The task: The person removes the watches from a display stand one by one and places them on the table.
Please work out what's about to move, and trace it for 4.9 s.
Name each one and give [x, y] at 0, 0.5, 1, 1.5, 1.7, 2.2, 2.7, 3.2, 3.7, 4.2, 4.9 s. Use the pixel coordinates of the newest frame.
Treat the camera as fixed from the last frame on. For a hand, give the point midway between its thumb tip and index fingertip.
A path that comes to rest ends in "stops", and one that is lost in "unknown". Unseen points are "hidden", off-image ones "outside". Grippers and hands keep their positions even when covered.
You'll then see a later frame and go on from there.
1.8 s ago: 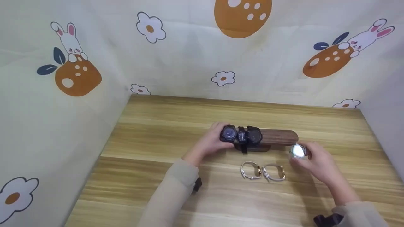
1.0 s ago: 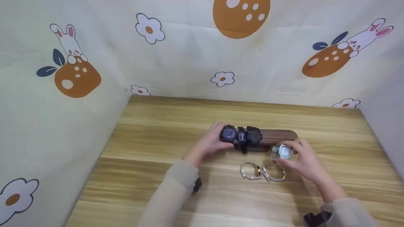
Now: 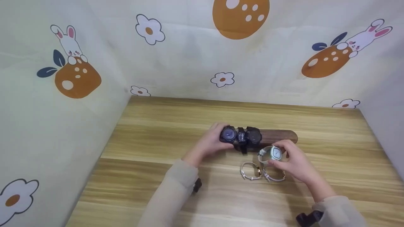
mint green watch: [272, 153] [263, 157] [259, 159] [252, 161] [250, 161] [246, 163] [241, 164] [234, 166] [233, 170] [230, 171] [230, 171]
right hand: [269, 156] [264, 159] [259, 161] [253, 164] [252, 164] [248, 165] [244, 167] [239, 168] [237, 173] stops

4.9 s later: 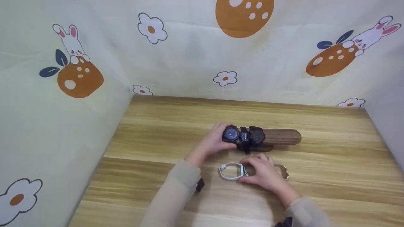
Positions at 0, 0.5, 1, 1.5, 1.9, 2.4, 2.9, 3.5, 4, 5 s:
right hand: [237, 173] [243, 167] [250, 162] [257, 156] [260, 153] [263, 148] [267, 144] [271, 139] stops

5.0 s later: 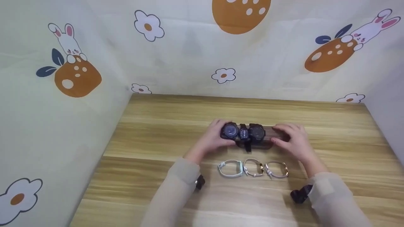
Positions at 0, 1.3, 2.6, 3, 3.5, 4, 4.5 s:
large black watch: [230, 131] [227, 131] [222, 132] [218, 134] [216, 136] [219, 143] [223, 148]
left hand: [231, 133] [227, 135] [221, 135] [218, 136] [216, 138] [219, 145] [224, 151]

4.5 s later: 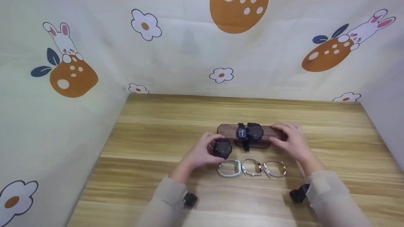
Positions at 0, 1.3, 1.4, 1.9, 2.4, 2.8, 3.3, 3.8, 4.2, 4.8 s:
large black watch: [222, 148] [225, 166] [225, 166] [225, 169] [227, 174] [229, 178] [232, 182] [231, 185] [233, 188] [236, 190]
left hand: [222, 151] [225, 167] [226, 168] [225, 171] [225, 175] [229, 179] [231, 183] [233, 188] [236, 191] [240, 194]

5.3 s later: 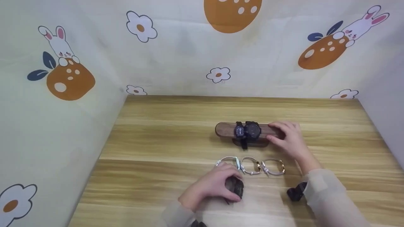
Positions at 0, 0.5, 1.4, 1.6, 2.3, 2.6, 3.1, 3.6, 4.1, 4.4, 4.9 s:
left hand: [239, 191] [237, 184] [239, 174] [239, 172] [235, 163] [234, 159] [233, 150] [234, 145] [232, 141] [233, 136] [238, 134]

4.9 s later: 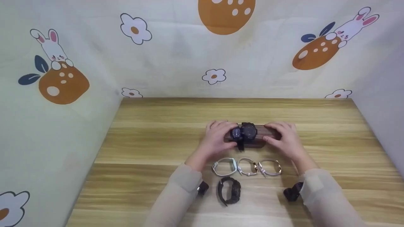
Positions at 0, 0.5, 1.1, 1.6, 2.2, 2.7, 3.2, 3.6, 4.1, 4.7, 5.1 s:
small black digital watch: [236, 133] [236, 133] [235, 132] [235, 132] [235, 133] [227, 132] [227, 132] [224, 132] stops
left hand: [234, 136] [235, 134] [235, 134] [236, 134] [235, 134] [227, 133] [228, 133] [224, 134] stops

